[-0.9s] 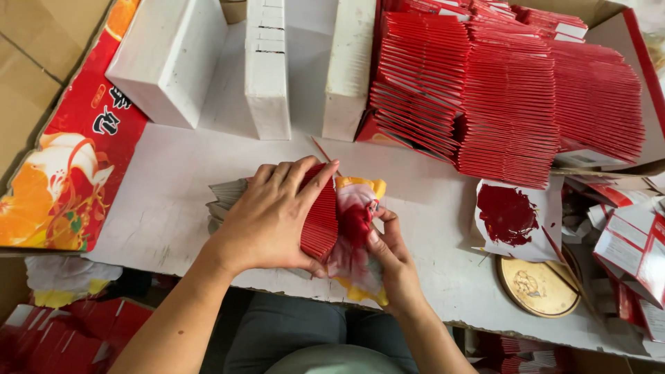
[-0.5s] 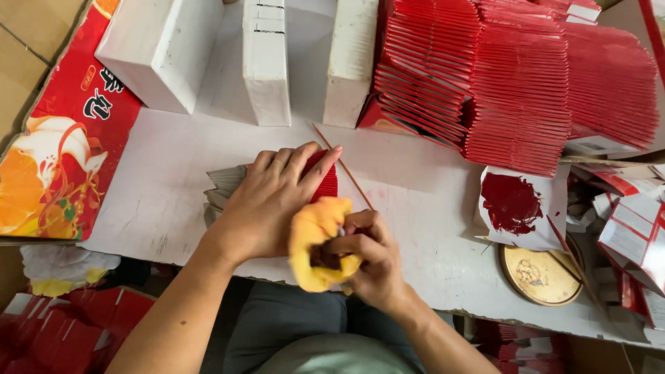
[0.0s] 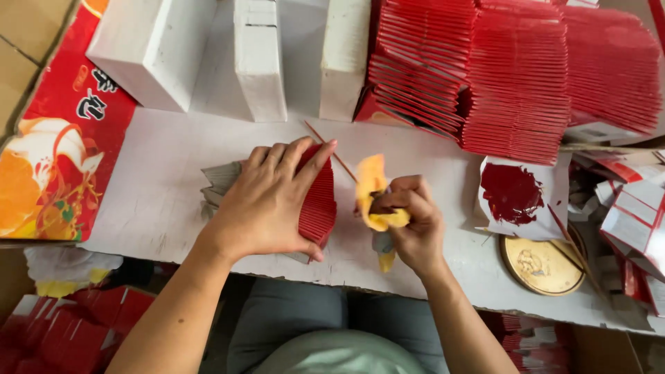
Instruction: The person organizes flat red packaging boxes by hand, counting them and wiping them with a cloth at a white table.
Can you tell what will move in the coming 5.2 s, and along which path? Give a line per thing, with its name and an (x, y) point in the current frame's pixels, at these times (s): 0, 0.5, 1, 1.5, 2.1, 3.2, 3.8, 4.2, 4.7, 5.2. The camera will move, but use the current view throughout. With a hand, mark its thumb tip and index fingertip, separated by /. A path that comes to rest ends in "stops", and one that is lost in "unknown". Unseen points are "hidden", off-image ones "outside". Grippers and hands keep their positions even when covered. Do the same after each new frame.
stack of flat red packaging boxes: (291, 203) (291, 199) (292, 197) (297, 213) (292, 297) (307, 236) (316, 238) (298, 238) (300, 241) (300, 234)
red-stained yellow and white cloth: (378, 206) (336, 229) (341, 228) (358, 232) (380, 311) (371, 212) stops
left hand: (316, 266)/(331, 140) (319, 256)/(334, 141) (311, 248)/(330, 143) (316, 268)/(343, 142) (291, 337)/(359, 196) (321, 311)/(349, 179) (335, 326)/(355, 198) (216, 216)/(256, 193) (249, 215)/(260, 211) (171, 221)/(225, 185)
right hand: (378, 214)/(378, 205) (341, 239)/(340, 230) (348, 239)/(346, 231) (362, 205)/(346, 205) (379, 262)/(348, 263) (337, 308)/(374, 184) (327, 291)/(373, 190) (314, 288)/(377, 173) (311, 291)/(365, 182) (322, 280)/(356, 177)

